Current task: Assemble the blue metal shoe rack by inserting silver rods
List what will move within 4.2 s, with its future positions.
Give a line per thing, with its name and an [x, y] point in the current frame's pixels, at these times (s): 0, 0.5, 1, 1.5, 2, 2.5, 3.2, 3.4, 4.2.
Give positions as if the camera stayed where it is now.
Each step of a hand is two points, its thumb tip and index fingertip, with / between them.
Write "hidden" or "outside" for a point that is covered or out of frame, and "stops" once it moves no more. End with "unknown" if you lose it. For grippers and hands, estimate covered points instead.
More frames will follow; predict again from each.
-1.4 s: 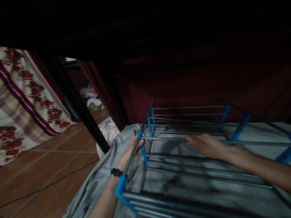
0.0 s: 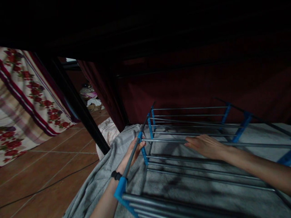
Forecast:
blue and silver shoe rack: [198, 154] [197, 154] [198, 154] [194, 150] [192, 149] [185, 145] [186, 147] [186, 148] hidden
silver metal rod: [207, 142] [206, 142] [200, 140] stops
silver metal rod: hidden hidden [202, 173] [197, 174] [192, 173] [188, 157] [191, 174] [191, 174] [195, 168]
left hand: [145, 143]/[144, 140] [144, 143]/[145, 141] [144, 150]/[141, 138] [149, 166]/[149, 157] [148, 163]/[148, 158] stops
right hand: [187, 145]/[191, 147] [187, 144]/[191, 147] [190, 158]/[182, 156] [190, 178]/[181, 177] [190, 176]/[187, 176] [195, 162]/[186, 161] [196, 177]/[187, 176] [194, 178]/[187, 177] [198, 171]/[193, 170]

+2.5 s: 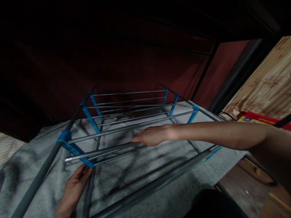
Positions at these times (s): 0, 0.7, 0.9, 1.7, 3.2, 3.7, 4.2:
silver metal rod: [136, 143] [139, 158] [138, 159] [142, 151] [142, 151] [141, 152] [145, 145]
right hand: [144, 144]/[136, 147] [144, 158]/[136, 161] [141, 161]/[136, 163] [145, 152]/[141, 153] [145, 155]/[141, 156] [145, 157]/[141, 158] [145, 145]/[133, 146]

